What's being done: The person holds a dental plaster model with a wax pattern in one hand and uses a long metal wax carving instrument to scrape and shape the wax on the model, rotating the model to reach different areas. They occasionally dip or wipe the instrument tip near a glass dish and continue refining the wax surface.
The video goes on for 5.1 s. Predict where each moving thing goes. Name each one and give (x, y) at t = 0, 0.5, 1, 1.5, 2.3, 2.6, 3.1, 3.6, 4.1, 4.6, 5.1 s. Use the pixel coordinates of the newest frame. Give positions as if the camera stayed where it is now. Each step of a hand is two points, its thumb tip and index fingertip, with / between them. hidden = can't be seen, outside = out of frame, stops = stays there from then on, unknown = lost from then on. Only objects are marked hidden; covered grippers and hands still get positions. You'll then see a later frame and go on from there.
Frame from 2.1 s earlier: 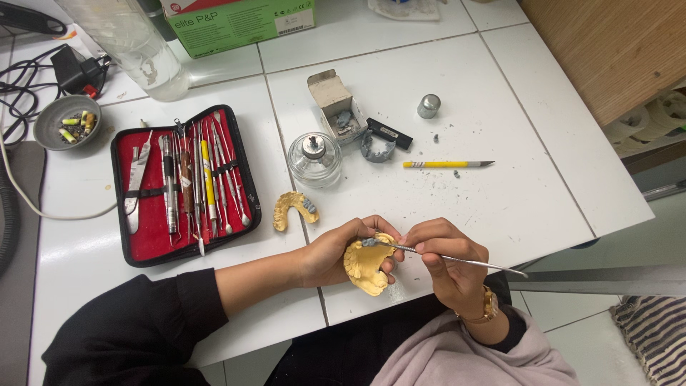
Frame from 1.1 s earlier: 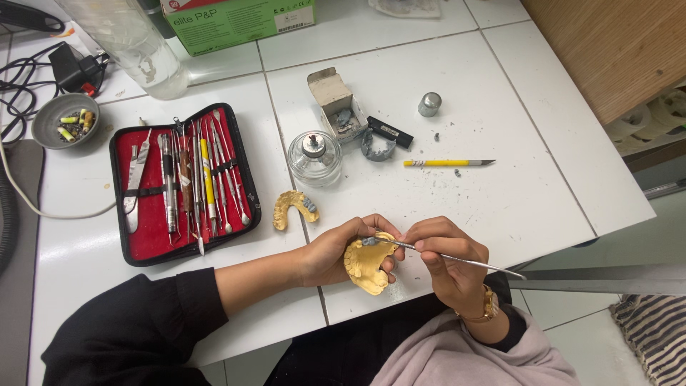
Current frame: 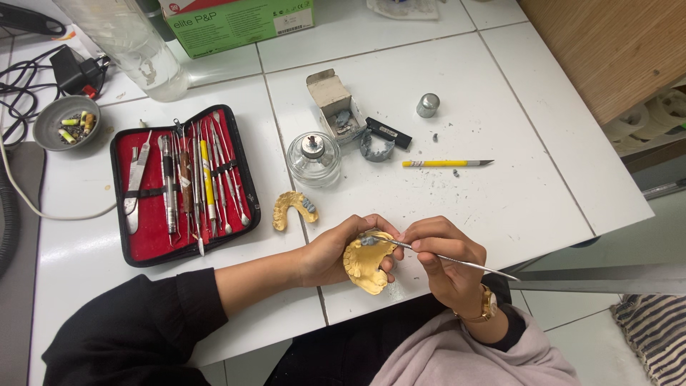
yellow plaster dental model with full palate and grey wax: (367, 263) (366, 263) (368, 263) (370, 252) (370, 244) stops
long metal wax carving instrument: (444, 256) (441, 258) (480, 271) (447, 283) (431, 299) stops
left hand: (375, 218)/(399, 239) (375, 217)/(398, 239) (365, 235)/(390, 242) (364, 243)/(387, 232) (368, 242)/(389, 231) stops
right hand: (419, 257)/(419, 244) (417, 258)/(416, 244) (464, 272)/(461, 257) (419, 271)/(439, 267) (397, 278)/(415, 282) (396, 276)/(413, 281) (395, 278)/(412, 282) (394, 275)/(412, 281) stops

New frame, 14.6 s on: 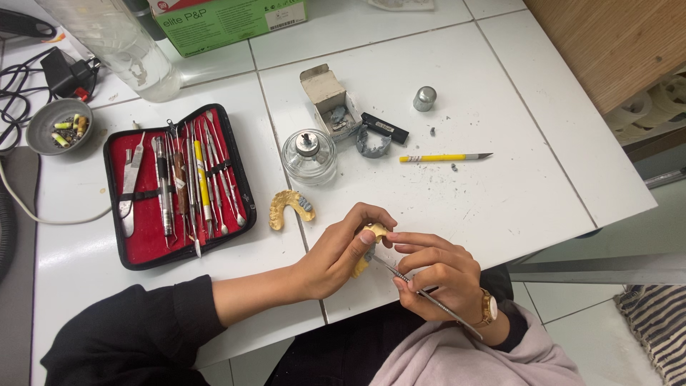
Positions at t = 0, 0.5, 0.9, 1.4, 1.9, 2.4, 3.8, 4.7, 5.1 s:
left hand: (369, 230)/(389, 225) (366, 226)/(387, 221) (365, 227)/(388, 223) (364, 222)/(386, 219) (361, 217)/(387, 218) (359, 223)/(383, 217) (354, 227)/(383, 219) (356, 227)/(386, 222) (342, 204)/(385, 215)
right hand: (395, 277)/(414, 282) (392, 276)/(411, 281) (392, 275)/(411, 282) (390, 271)/(409, 280) (386, 272)/(406, 277) (387, 278)/(407, 282) (390, 273)/(407, 279) (389, 269)/(406, 276) (400, 266)/(419, 269)

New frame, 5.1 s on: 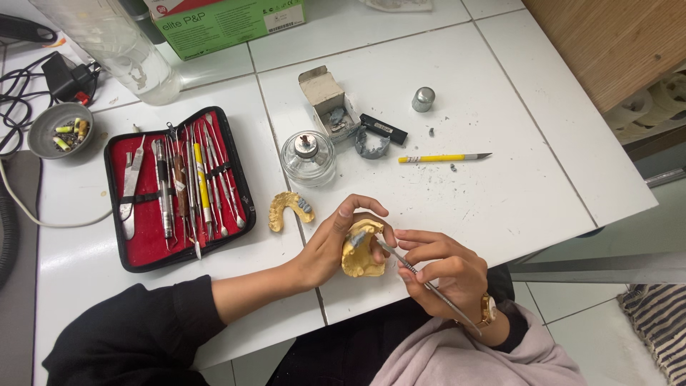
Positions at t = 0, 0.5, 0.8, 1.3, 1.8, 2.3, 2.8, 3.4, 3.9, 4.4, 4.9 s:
yellow plaster dental model with full palate and grey wax: (361, 249) (362, 256) (353, 258) (358, 281) (378, 241) (387, 230) (363, 227) (367, 234) stops
long metal wax carving instrument: (429, 285) (432, 288) (430, 282) (431, 281) (448, 257) (459, 254) (452, 274) (435, 290) stops
left hand: (342, 205)/(385, 216) (353, 203)/(384, 228) (340, 186)/(374, 223) (342, 206)/(368, 247) (351, 222)/(395, 220) (387, 268)/(394, 201) (340, 232)/(381, 193) (362, 255)/(396, 211) (365, 253)/(398, 211) (369, 257)/(399, 210) (370, 259)/(399, 210)
right hand: (400, 267)/(419, 269) (399, 269)/(418, 269) (400, 264)/(417, 260) (384, 284)/(400, 263) (404, 245)/(421, 233) (412, 241)/(434, 233) (432, 255)/(439, 246) (396, 269)/(413, 271) (393, 268)/(409, 270) stops

